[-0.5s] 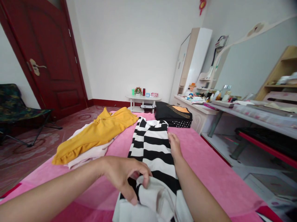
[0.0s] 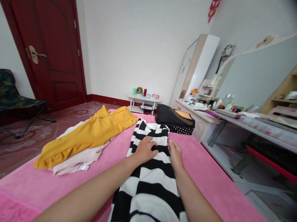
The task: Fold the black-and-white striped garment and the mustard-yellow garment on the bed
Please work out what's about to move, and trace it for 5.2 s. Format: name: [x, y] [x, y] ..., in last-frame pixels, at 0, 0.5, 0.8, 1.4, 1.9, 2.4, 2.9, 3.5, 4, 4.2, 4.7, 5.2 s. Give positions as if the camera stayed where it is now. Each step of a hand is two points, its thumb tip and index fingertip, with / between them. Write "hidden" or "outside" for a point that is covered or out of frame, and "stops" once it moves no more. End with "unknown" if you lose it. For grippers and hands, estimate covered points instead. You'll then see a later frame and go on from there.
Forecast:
black-and-white striped sweater: [152, 168] [150, 164] [150, 172] [151, 176] [144, 155] [141, 155] [140, 155] [151, 157] [157, 166] [157, 166] [154, 166] [154, 165]
left hand: [158, 151]/[158, 144] [146, 145]/[137, 135] [146, 175]/[146, 157] [151, 163]/[144, 161] [163, 158]/[163, 158] [163, 153]/[162, 149] [171, 164]/[163, 148] [152, 135]/[152, 141] [158, 151]/[162, 144] [158, 150]/[159, 145] [158, 150]/[157, 145] [157, 150]/[156, 146]
right hand: [170, 140]/[167, 141] [160, 147]/[167, 140] [157, 169]/[162, 154] [165, 175]/[167, 179] [158, 136]/[157, 132] [168, 126]/[169, 127] [165, 128]/[167, 130] [161, 130]/[159, 124] [165, 131]/[162, 130] [166, 129]/[164, 129] [162, 129]/[163, 131] [165, 128]/[165, 129]

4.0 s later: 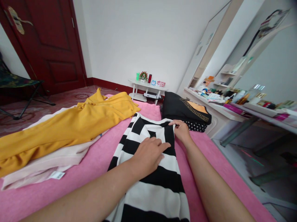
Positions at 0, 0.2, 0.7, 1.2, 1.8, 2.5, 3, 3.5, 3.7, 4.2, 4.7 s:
black-and-white striped sweater: [160, 173] [160, 172] [156, 171] [156, 171] [155, 170] [156, 169] [152, 182] [145, 220] outside outside [152, 147]
left hand: [163, 156]/[170, 147] [163, 154]/[165, 147] [163, 154]/[162, 146] [162, 154]/[161, 148] [163, 147]/[158, 148] [160, 145]/[157, 147] [153, 141]/[154, 143] [136, 188]/[148, 170] outside unknown
right hand: [173, 127]/[169, 124] [175, 125]/[171, 124] [169, 123]/[169, 126] [173, 123]/[173, 124] [173, 123]/[171, 119] [167, 118]/[166, 120] [156, 133]/[158, 127] outside/[177, 186] outside unknown

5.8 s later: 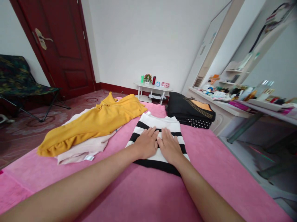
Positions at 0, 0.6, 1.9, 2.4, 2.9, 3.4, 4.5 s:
left hand: [159, 141]/[160, 131] [157, 136]/[154, 128] [147, 123]/[142, 119] [147, 120]/[146, 110] [145, 111]/[144, 112] [112, 97]/[109, 93] [129, 153]/[130, 157]
right hand: [159, 136]/[163, 128] [169, 138]/[166, 135] stops

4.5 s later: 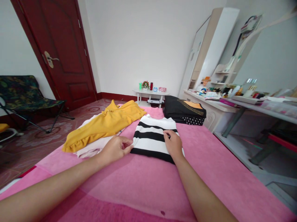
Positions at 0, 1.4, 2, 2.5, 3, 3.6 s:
black-and-white striped sweater: [153, 138] [155, 138] [163, 111] [160, 136] stops
left hand: [133, 146]/[133, 150] [150, 127]/[142, 121] [153, 103]/[145, 93] [131, 138]/[139, 140] [161, 128]/[162, 120] [156, 129]/[155, 125]
right hand: [166, 134]/[163, 132] [167, 131]/[167, 128] [179, 105]/[182, 102] [188, 145]/[184, 143] [168, 125]/[168, 118] [176, 132]/[180, 130]

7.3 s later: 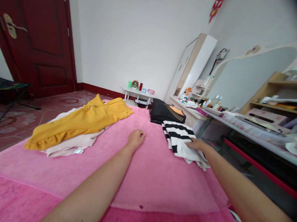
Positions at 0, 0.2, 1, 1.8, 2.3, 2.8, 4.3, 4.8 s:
mustard-yellow garment: [85, 120] [85, 120] [85, 120] [89, 116] [108, 110] [137, 130] [131, 127] [130, 129]
left hand: [144, 135]/[145, 136] [144, 135]/[145, 136] [144, 136]/[146, 136] [104, 119]/[100, 117] [115, 98]/[111, 97] [145, 142]/[145, 132] [146, 132]/[143, 130] [145, 132]/[142, 131]
right hand: [184, 138]/[189, 134] [178, 128]/[181, 125] [146, 137]/[145, 133] [148, 137]/[145, 135] [148, 136]/[146, 134] [159, 130]/[157, 131] [165, 123]/[164, 123] [199, 149]/[200, 154]

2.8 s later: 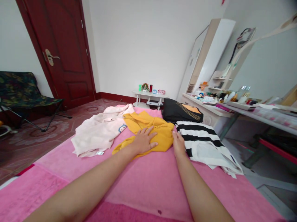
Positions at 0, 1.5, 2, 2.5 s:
black-and-white striped sweater: [203, 144] [194, 142] [195, 140] [198, 143]
mustard-yellow garment: [149, 133] [144, 131] [143, 131] [143, 133]
left hand: [159, 145]/[158, 134] [159, 134]/[156, 132] stops
right hand: [173, 132]/[171, 132] [179, 124]/[178, 123] [223, 153]/[225, 158] [226, 208]/[205, 183]

